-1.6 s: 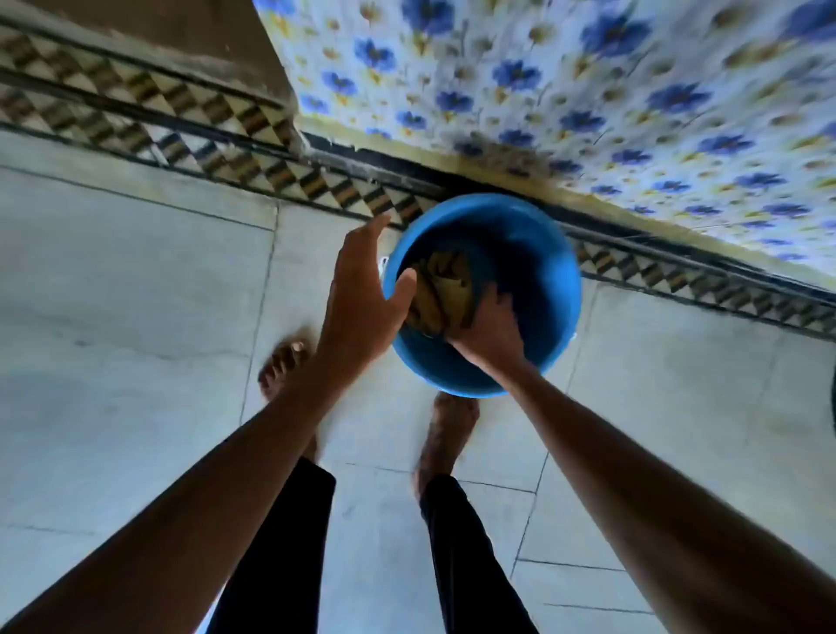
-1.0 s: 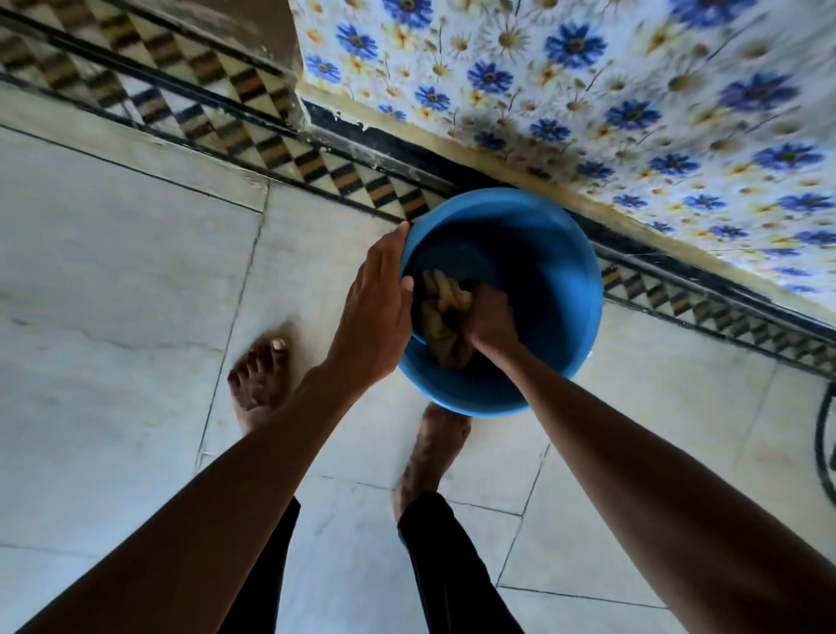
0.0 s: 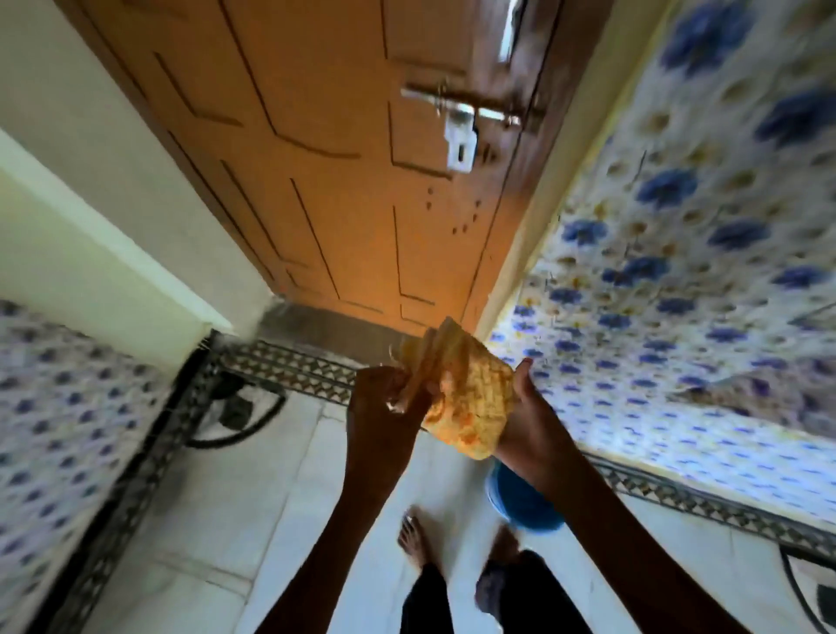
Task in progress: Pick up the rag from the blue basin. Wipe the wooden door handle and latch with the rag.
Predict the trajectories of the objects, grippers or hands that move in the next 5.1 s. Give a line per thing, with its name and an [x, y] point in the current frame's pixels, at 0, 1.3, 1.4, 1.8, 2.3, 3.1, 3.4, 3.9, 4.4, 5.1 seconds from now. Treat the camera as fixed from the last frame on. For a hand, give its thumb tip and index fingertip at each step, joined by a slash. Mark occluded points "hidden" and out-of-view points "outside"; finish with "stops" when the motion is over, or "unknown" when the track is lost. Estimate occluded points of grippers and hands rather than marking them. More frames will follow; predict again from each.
yellow rag: [458, 388] outside outside outside outside [539, 26] [509, 96] [500, 83] stops
left hand: [432, 384]/[413, 391] outside outside outside outside outside stops
right hand: [504, 359]/[451, 362] [517, 34]/outside [493, 0]/outside [477, 29]/outside outside [529, 46]/[529, 38] [507, 99]/[515, 97] [510, 96]/[512, 63] [496, 60]/[515, 58] [502, 64]/[525, 57]

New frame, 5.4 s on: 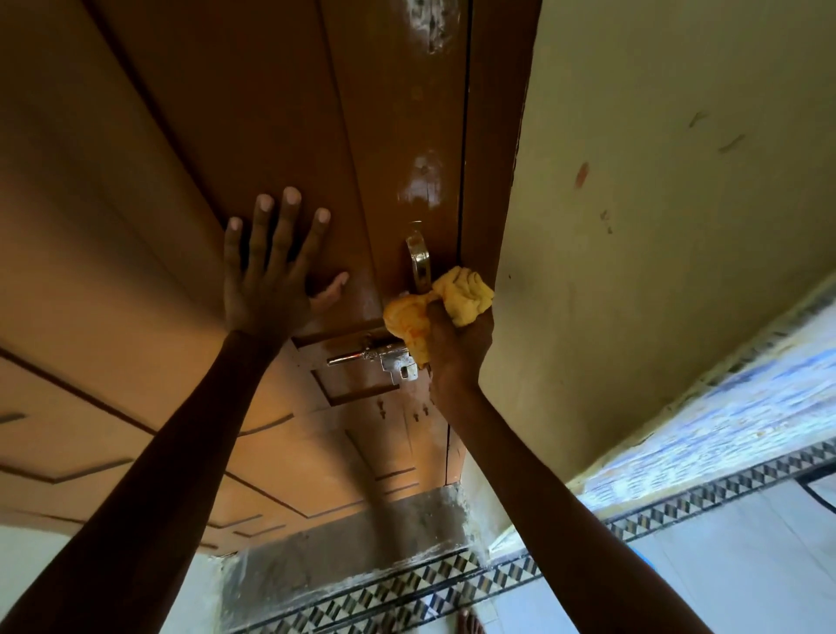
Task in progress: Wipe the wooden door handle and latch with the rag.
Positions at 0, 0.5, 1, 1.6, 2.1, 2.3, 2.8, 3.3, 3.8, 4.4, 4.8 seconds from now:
yellow rag: [434, 307] [397, 282] [400, 294] [412, 341] [439, 335] [384, 351] [411, 344] [403, 349] [459, 330] [426, 337] [397, 350]
right hand: [426, 299]/[453, 284] [408, 323]/[405, 305] [404, 338]/[401, 323] [423, 361]/[423, 335] [441, 370]/[443, 334] [377, 384]/[377, 343] [415, 374]/[408, 338] [405, 385]/[402, 343] [462, 365]/[471, 320] [422, 373]/[429, 334] [393, 384]/[394, 342]

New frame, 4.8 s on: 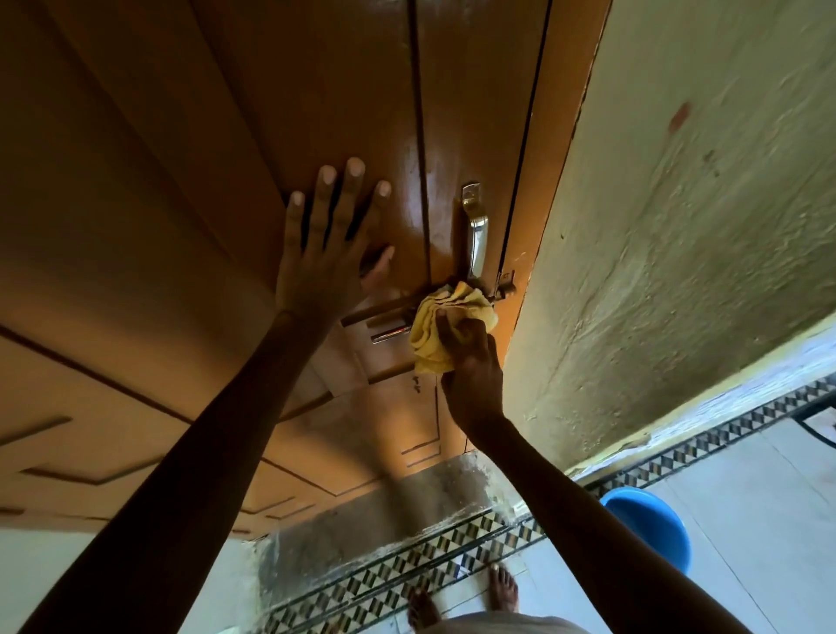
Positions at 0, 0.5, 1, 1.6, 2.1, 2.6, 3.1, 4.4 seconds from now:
yellow rag: [447, 322] [386, 334] [357, 357] [413, 325] [379, 343] [428, 346] [429, 349] [448, 371]
left hand: [388, 237]/[371, 178] [394, 243]/[380, 184] [392, 245]/[382, 187] [391, 246]/[384, 188] [389, 246]/[378, 187] [394, 249]/[382, 192] [389, 245]/[383, 190] [389, 243]/[380, 185]
right hand: [445, 356]/[442, 313] [381, 370]/[372, 332] [359, 376]/[352, 344] [413, 369]/[413, 322] [376, 384]/[365, 339] [432, 340]/[444, 334] [443, 339]/[439, 331] [457, 376]/[450, 371]

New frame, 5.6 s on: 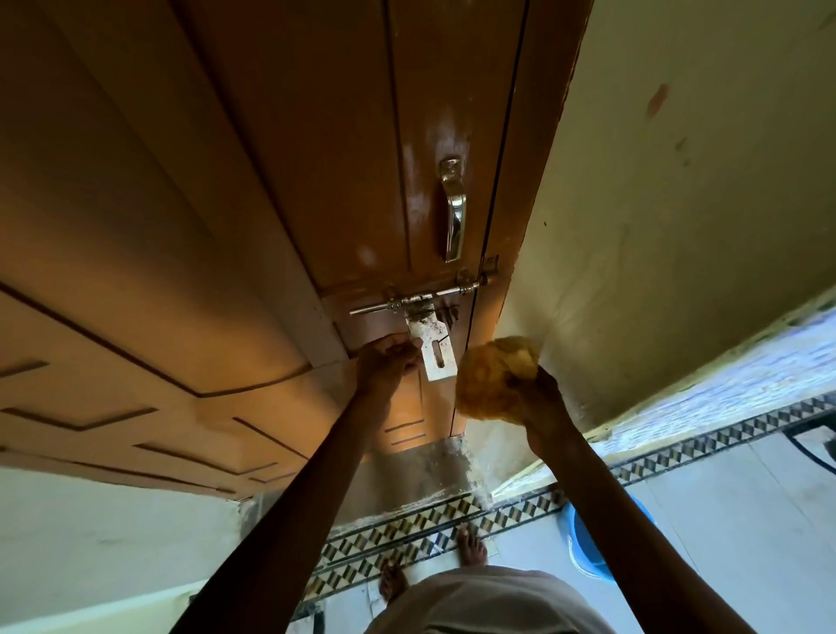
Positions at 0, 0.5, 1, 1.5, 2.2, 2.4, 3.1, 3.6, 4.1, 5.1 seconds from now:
yellow rag: [494, 379] [449, 326] [453, 326] [450, 373] [452, 365] [461, 382] [429, 331] [438, 356] [447, 379] [429, 297]
metal door latch with hasp: [428, 329] [424, 331] [427, 331] [430, 331] [428, 323] [430, 325] [416, 312] [420, 315] [424, 317] [400, 311]
left hand: [418, 349]/[415, 341] [422, 349]/[362, 347] [427, 348]/[366, 336] [398, 343]/[368, 318] [368, 313]/[363, 309] [370, 311]/[365, 310] [369, 314]/[366, 310] [369, 313]/[363, 310] [368, 313]/[364, 311] [367, 327]/[364, 318]
right hand: [487, 366]/[483, 380] [445, 319]/[428, 312] [449, 322]/[432, 317] [450, 358]/[443, 347] [459, 340]/[445, 337] [477, 367]/[458, 356] [425, 320]/[417, 318] [432, 348]/[427, 338] [444, 377]/[434, 369] [429, 330]/[430, 298]

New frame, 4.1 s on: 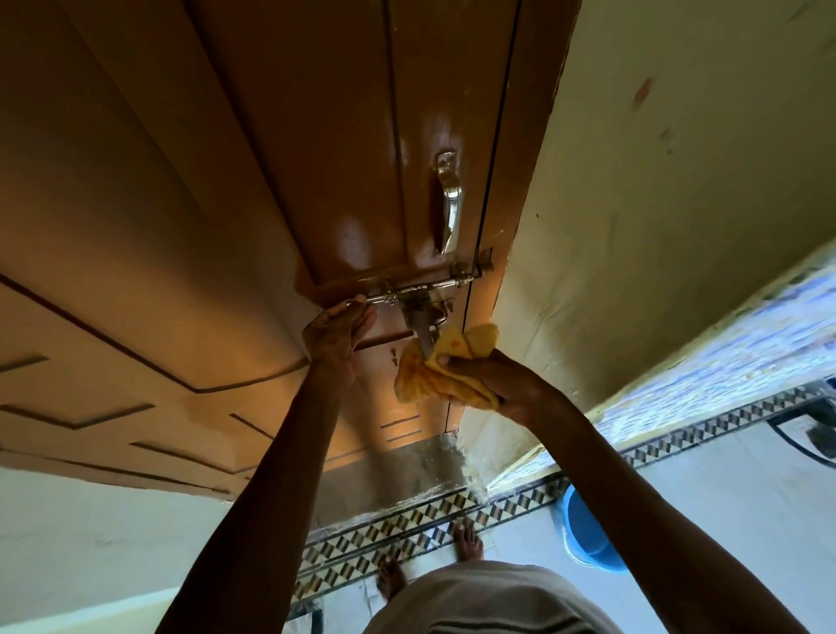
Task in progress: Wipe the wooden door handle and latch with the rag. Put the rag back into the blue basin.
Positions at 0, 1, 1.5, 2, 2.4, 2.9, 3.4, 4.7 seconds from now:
yellow rag: [444, 367] [425, 288] [349, 306] [403, 290] [444, 191] [455, 296] [656, 485] outside
metal door latch with hasp: [421, 309] [397, 303] [412, 304] [412, 304] [412, 304] [412, 304] [412, 304] hidden
left hand: [366, 305]/[361, 304] [365, 319]/[361, 310] [313, 299]/[338, 297] [330, 294]/[345, 300] [360, 234]/[355, 143] [391, 244]/[360, 160] [601, 469]/[575, 429] outside/[796, 436]
right hand: [441, 365]/[431, 359] [426, 321]/[426, 290] [364, 339]/[350, 301] [404, 311]/[420, 288] [421, 238]/[448, 193] [444, 322]/[470, 287] [711, 466]/[650, 446] outside/[808, 443]

